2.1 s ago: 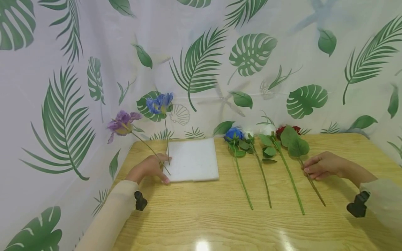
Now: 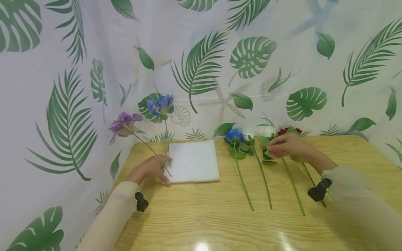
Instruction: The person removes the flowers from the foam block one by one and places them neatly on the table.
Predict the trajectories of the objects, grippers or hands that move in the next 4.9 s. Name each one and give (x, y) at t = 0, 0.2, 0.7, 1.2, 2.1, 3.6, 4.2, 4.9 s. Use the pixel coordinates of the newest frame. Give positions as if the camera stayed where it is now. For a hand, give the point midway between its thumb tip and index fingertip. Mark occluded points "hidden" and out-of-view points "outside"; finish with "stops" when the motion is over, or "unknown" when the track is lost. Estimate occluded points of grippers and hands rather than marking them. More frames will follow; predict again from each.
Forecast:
purple iris flower: (134, 135) (134, 135) (134, 135) (134, 135) (135, 135) (141, 136) (144, 132) (167, 126)
right hand: (268, 146) (249, 145) (206, 150) (182, 153) (171, 157) (171, 159) (173, 156) (186, 152)

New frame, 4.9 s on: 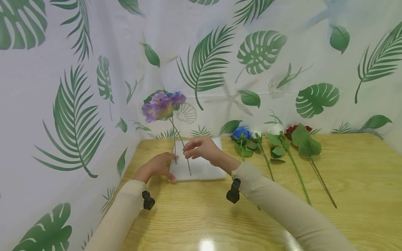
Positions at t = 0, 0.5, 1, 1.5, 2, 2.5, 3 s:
purple iris flower: (173, 124) (186, 123) (202, 123) (215, 121) (236, 118) (262, 113) (300, 109)
right hand: (192, 150) (201, 148) (215, 147) (227, 146) (243, 144) (263, 140) (292, 137)

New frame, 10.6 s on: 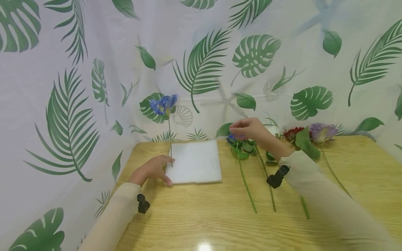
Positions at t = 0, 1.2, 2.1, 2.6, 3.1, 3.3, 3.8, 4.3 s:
blue iris flower: (169, 123) (169, 123) (172, 126) (176, 128) (174, 129) (174, 128) (175, 124) (179, 124)
right hand: (234, 129) (183, 145) (178, 149) (179, 150) (178, 151) (178, 151) (180, 147) (185, 147)

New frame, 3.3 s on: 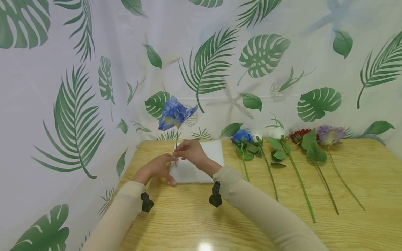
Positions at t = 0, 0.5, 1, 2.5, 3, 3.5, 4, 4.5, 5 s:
blue iris flower: (178, 128) (180, 123) (184, 124) (214, 122) (227, 123) (250, 121) (268, 117) (288, 113) (311, 114)
right hand: (183, 151) (184, 146) (189, 146) (222, 143) (233, 145) (252, 144) (271, 141) (288, 138) (305, 139)

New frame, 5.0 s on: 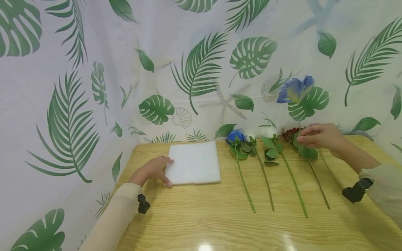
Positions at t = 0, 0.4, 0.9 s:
blue iris flower: (300, 113) (312, 113) (323, 116)
right hand: (295, 137) (305, 137) (319, 139)

